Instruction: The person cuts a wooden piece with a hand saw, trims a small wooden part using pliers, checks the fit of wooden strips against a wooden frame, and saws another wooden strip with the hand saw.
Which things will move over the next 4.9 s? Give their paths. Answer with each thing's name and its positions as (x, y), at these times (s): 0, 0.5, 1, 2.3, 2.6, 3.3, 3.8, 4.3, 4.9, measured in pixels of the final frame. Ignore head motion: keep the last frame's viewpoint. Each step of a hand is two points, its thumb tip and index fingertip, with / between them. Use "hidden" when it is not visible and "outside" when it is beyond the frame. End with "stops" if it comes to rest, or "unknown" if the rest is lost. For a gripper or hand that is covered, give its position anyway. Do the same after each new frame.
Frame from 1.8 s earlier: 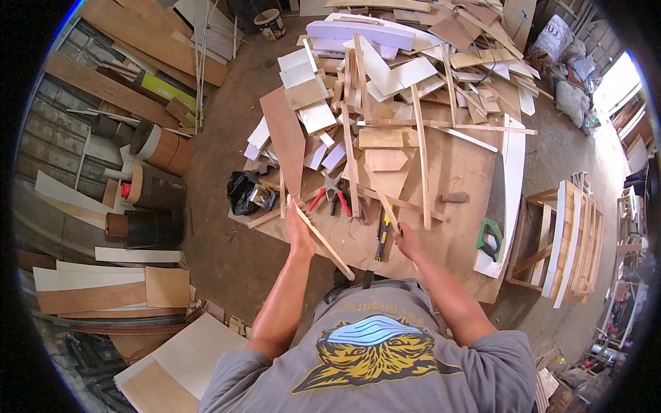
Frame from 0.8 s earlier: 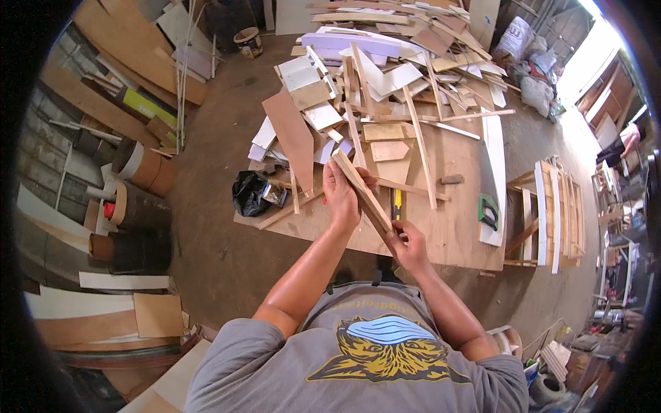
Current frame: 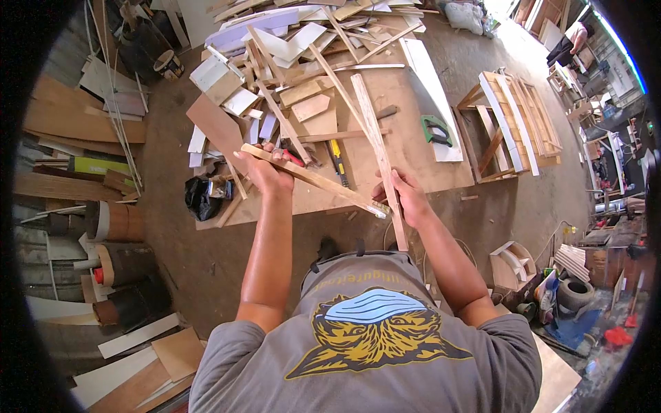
short wooden strip with white face: (315, 181) (444, 175) (516, 200) (564, 181) (574, 187) (575, 159) (560, 135) (550, 128) (546, 127)
long plain wooden strip: (381, 162) (492, 183) (543, 227) (583, 210) (589, 209) (589, 176) (585, 163) (562, 136) (554, 130)
left hand: (236, 154)/(259, 149) (384, 133)/(397, 130) (499, 152)/(497, 159) (550, 158)/(547, 161) (563, 170)/(558, 173) (562, 141)/(562, 145) (560, 115)/(555, 119) (548, 115)/(545, 118) (543, 114)/(539, 116)
right hand: (393, 171)/(379, 175) (484, 207)/(488, 197) (535, 232)/(537, 230) (584, 207)/(582, 208) (589, 207)/(587, 208) (588, 175)/(586, 176) (582, 162)/(581, 164) (561, 136)/(560, 138) (554, 131)/(552, 132)

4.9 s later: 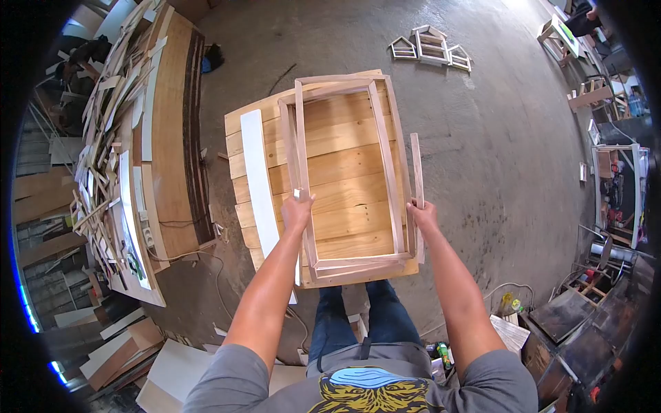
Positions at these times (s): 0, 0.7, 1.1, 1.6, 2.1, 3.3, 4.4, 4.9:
short wooden strip with white face: (297, 240) (294, 258) (295, 259) (294, 266) (324, 276) (360, 275) stops
long plain wooden strip: (418, 197) (413, 202) (411, 207) (414, 213) (393, 261) (418, 257) (417, 262) (416, 264)
left hand: (314, 195)/(302, 200) (301, 218)/(291, 225) (302, 219)/(293, 226) (289, 219)/(286, 223) (257, 259)/(281, 256) (313, 280)/(309, 278) stops
right hand: (407, 204)/(410, 202) (399, 215)/(404, 207) (400, 220)/(405, 213) (403, 224)/(405, 222) (384, 284)/(383, 282) (406, 270)/(413, 263) (408, 270)/(411, 269) (407, 269)/(409, 270)

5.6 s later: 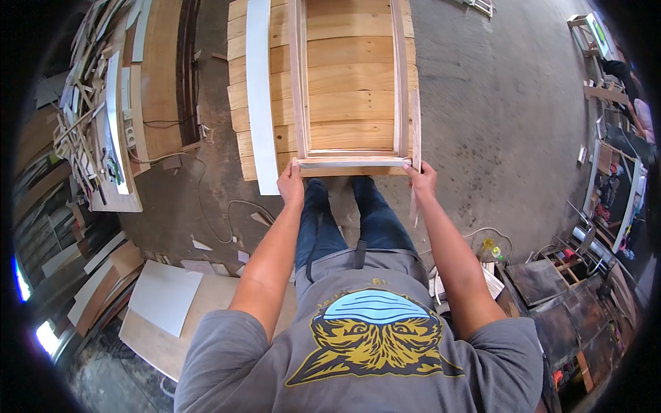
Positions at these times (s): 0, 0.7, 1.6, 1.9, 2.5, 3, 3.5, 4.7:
short wooden strip with white face: (353, 162) (264, 187) (144, 312) (132, 299) (98, 262) (98, 241) (103, 227) (122, 204)
long plain wooden strip: (416, 160) (364, 170) (183, 246) (167, 239) (132, 211) (117, 197) (106, 189) (106, 189)
hand saw with green handle: (107, 150) (107, 150) (107, 150) (107, 150) (107, 150) (107, 150) (110, 153) (121, 147)
left hand: (294, 161)/(296, 160) (204, 201)/(201, 194) (141, 315)/(135, 305) (127, 300)/(123, 293) (98, 262)/(97, 259) (99, 244)/(98, 239) (103, 231)/(105, 227) (120, 189)/(124, 192)
right hand: (404, 165)/(408, 165) (346, 187)/(348, 177) (183, 275)/(183, 269) (168, 261)/(168, 258) (119, 225)/(124, 224) (108, 210)/(111, 206) (110, 193)/(104, 182) (113, 184)/(114, 186)

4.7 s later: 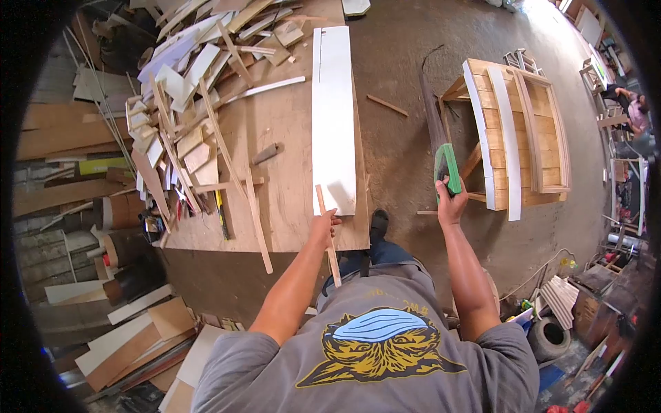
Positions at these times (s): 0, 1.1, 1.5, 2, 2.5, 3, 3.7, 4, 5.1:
short wooden strip with white face: (328, 235) (331, 209) stops
hand saw with green handle: (439, 139) (447, 198) (424, 239) (398, 250) (394, 255) (387, 256) (376, 247) (377, 247) (381, 246)
left hand: (335, 209)/(335, 216) (362, 203)/(353, 197) (357, 214)/(358, 204) (362, 192)/(352, 176) (367, 186)/(349, 169) (364, 186)/(349, 170) unknown
right hand: (439, 181)/(445, 184) (441, 233)/(444, 237) (415, 270)/(419, 272) (396, 284)/(403, 280) (393, 289)/(402, 282) (388, 292)/(396, 286) (369, 289)/(378, 285) (367, 288)/(376, 284) (374, 284)/(382, 286)

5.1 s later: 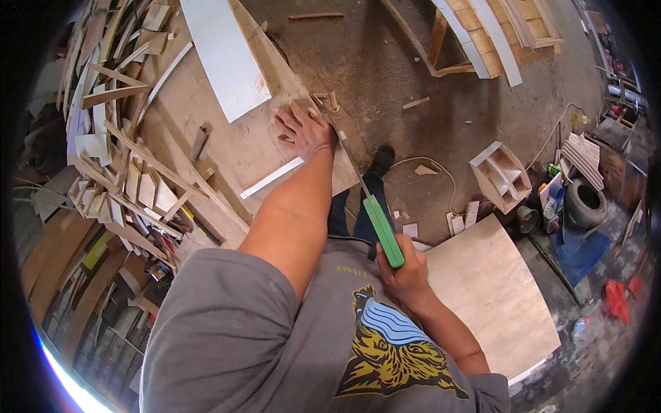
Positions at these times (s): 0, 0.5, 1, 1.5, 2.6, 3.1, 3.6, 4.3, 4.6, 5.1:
hand saw with green handle: (365, 191) (351, 160) (351, 157) (352, 158) (348, 155) (342, 141) (340, 143) (340, 137) (347, 148) (341, 137)
right hand: (377, 246)/(388, 244) (360, 213)/(372, 208) (362, 207)/(372, 203) (361, 211)/(373, 206) (359, 204)/(368, 199) (355, 186)/(363, 183) (353, 189)/(362, 188) (352, 175)/(361, 177) (357, 190)/(365, 186) (350, 178)/(359, 177)

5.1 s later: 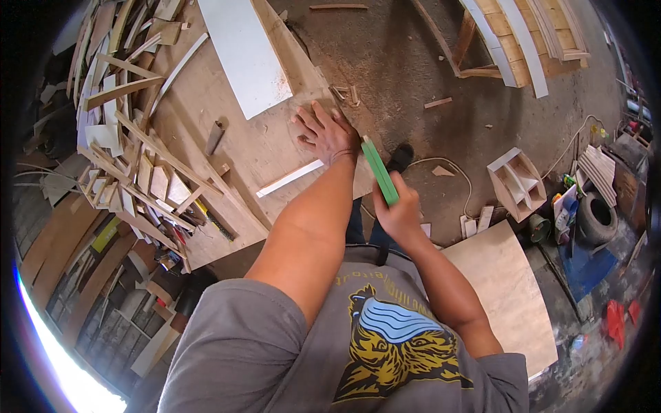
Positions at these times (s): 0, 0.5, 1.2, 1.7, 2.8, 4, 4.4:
hand saw with green handle: (367, 146) (376, 166) (365, 152) (371, 159) (374, 162) (383, 162) (421, 171)
right hand: (374, 190)/(383, 189) (380, 208)/(389, 205) (374, 197)/(383, 195) (378, 208)/(387, 205) (380, 201)/(386, 201) (386, 196)/(394, 196) (419, 208)/(426, 211)

